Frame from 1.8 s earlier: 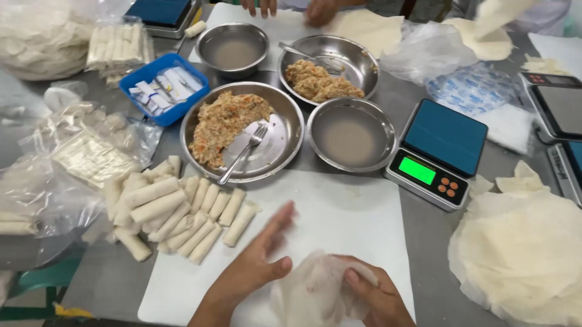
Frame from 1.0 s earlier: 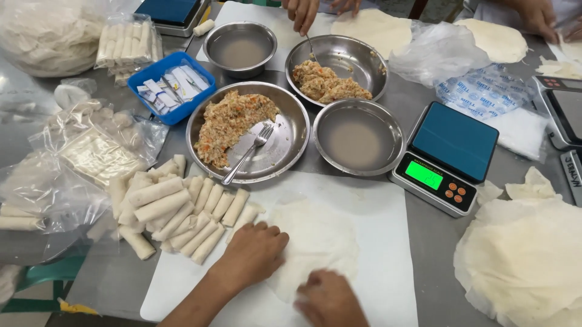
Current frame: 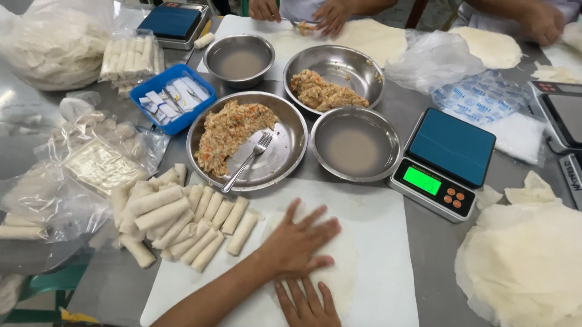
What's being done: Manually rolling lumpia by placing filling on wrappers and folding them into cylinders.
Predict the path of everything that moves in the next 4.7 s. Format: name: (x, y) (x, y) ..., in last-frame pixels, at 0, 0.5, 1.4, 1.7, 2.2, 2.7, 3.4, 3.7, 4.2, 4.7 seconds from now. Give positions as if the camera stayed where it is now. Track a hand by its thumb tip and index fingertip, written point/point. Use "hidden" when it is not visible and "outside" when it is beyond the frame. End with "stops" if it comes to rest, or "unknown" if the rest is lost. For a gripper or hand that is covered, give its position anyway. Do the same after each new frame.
thin lumpia wrapper: (309, 268) (309, 268) (309, 268) (309, 268) (309, 268) (309, 268) (309, 268) (298, 244) (296, 249) (299, 261)
metal fork: (250, 159) (250, 159) (253, 115) (254, 125) (270, 167) (256, 258) (293, 232) (243, 159) (242, 170) (242, 170)
scoop of meat and carrot filling: hidden hidden hidden (268, 122) (293, 155) (303, 260) (301, 260) (299, 255) hidden hidden
left hand: (334, 261)/(341, 225) (298, 207)/(290, 196) (241, 123)/(246, 121) (240, 138)/(246, 140) (248, 173)/(264, 168) (222, 259)/(244, 252) (247, 237)/(277, 228) (223, 183)/(234, 162) (294, 262)/(295, 251) (294, 267)/(290, 259)
right hand: (287, 299)/(278, 281) (263, 322)/(266, 290) (293, 303)/(294, 289) (286, 308)/(296, 291) (312, 307)/(311, 291) (320, 291)/(327, 280) (311, 308)/(311, 297) (325, 260)/(321, 261) (309, 266)/(304, 247) (312, 271)/(311, 260)

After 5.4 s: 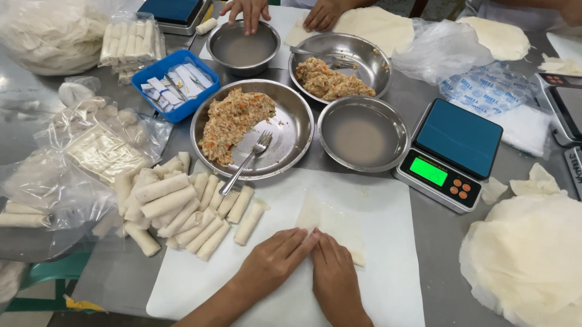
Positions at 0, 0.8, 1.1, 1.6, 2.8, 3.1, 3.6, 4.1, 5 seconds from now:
thin lumpia wrapper: (320, 238) (311, 234) (311, 234) (314, 237) (313, 240) (312, 258) (313, 248) (317, 223) (252, 220)
left hand: (300, 244)/(315, 234) (305, 252)/(302, 233) (304, 214)/(308, 188) (305, 233)/(304, 207) (310, 255)/(310, 236) (310, 275)/(309, 253) (309, 263)/(311, 237) (311, 230)/(313, 201) (271, 226)/(267, 215)
right hand: (320, 255)/(312, 235) (306, 256)/(313, 229) (316, 251)/(307, 234) (319, 255)/(309, 236) (316, 258)/(318, 237) (315, 270)/(316, 255) (322, 259)/(317, 239) (326, 234)/(326, 208) (466, 263)/(516, 269)

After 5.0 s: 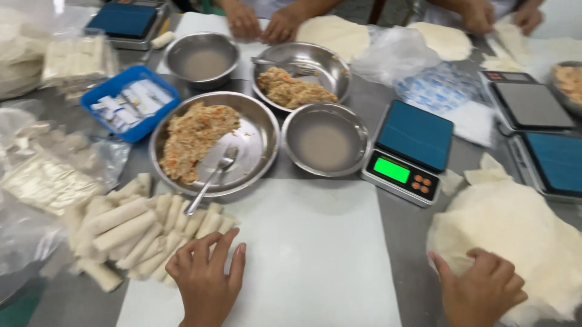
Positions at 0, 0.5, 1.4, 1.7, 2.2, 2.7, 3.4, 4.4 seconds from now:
thin lumpia wrapper: (505, 245) (502, 247) (306, 294) (297, 303) (292, 260) stops
metal fork: (215, 177) (215, 177) (215, 177) (215, 177) (215, 177) (215, 177) (215, 177) (210, 104)
left hand: (240, 242)/(234, 232) (350, 278)/(352, 263) (279, 273)/(276, 282) (240, 300)/(241, 292) (265, 206)/(252, 213) (332, 187)/(314, 161) (292, 247)/(283, 209) (197, 119)/(203, 119)
right hand: (433, 255)/(476, 255) (529, 244)/(542, 249) (344, 292)/(343, 272) (372, 313)/(362, 300) (329, 232)/(335, 219) (278, 303)/(270, 286) (276, 310)/(266, 288) (258, 319)/(257, 296)

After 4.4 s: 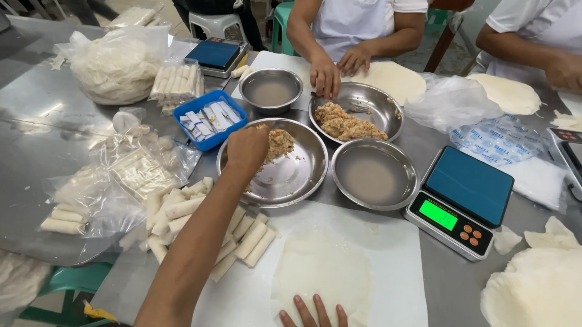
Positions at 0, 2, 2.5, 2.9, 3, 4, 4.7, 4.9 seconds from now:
metal fork: (271, 126) (280, 199) (300, 278) (295, 285) (284, 276) (280, 189) (277, 272) (289, 288)
scoop of meat and carrot filling: hidden (296, 194) (322, 294) (318, 305) (316, 301) stops
left hand: (258, 138)/(262, 138) (257, 206)/(273, 203) (268, 269)/(292, 268) (265, 273)/(280, 276) (264, 257)/(278, 263) (258, 194)/(275, 193) (251, 261)/(269, 269) (262, 273)/(278, 280)

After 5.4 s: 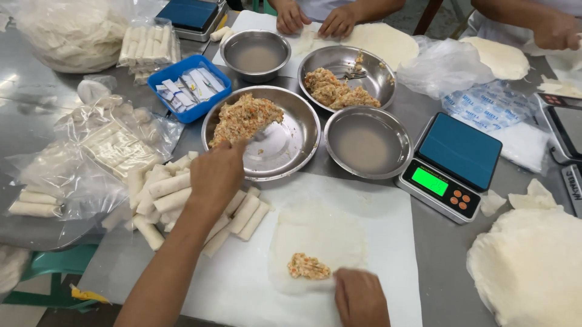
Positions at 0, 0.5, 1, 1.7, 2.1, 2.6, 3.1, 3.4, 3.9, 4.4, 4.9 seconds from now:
thin lumpia wrapper: (318, 250) (317, 236) (314, 253) (326, 243) (330, 243) (317, 240) (318, 237) (319, 234) (321, 240) stops
left hand: (232, 165)/(250, 152) (305, 252)/(311, 232) (302, 266)/(304, 252) (296, 251)/(308, 240) (311, 249)/(320, 242) (303, 260)/(312, 230) (307, 235)/(311, 230) (309, 244)/(314, 226) (313, 241)/(317, 229) (315, 248)/(318, 231) (313, 240)/(318, 233)
right hand: (350, 290)/(342, 289) (325, 255)/(321, 236) (319, 273)/(320, 260) (326, 267)/(316, 242) (347, 262)/(337, 251) (322, 265)/(321, 239) (332, 246)/(327, 236) (323, 249)/(324, 229) (330, 242)/(322, 234) (329, 250)/(326, 235) (332, 242)/(326, 231)

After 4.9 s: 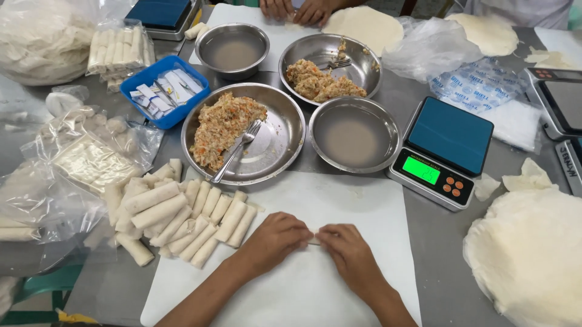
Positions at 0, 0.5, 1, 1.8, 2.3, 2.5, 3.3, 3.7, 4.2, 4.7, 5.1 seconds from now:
thin lumpia wrapper: (314, 240) (313, 244) (225, 211) (219, 214) stops
clear plastic bag of lumpia rolls: (18, 218) (18, 218) (18, 218) (18, 218) (18, 218) (18, 218) (20, 198) (16, 151) (362, 234) (482, 114) (452, 125)
left hand: (306, 239)/(311, 231) (309, 258)/(310, 235) (240, 211)/(218, 195) (276, 242)/(275, 225) (285, 254)/(286, 235) (283, 261)/(284, 244) (24, 176)/outside outside (321, 195)/(316, 181) (332, 242)/(337, 230) (259, 264)/(257, 252)
right hand: (326, 240)/(320, 229) (323, 259)/(319, 238) (373, 248)/(368, 240) (457, 217)/(456, 188) (452, 219)/(456, 188) (452, 218)/(460, 186) (366, 211)/(370, 189) (236, 251)/(232, 219) (385, 228)/(374, 228) (531, 97)/(526, 97) (452, 169)/(457, 157)

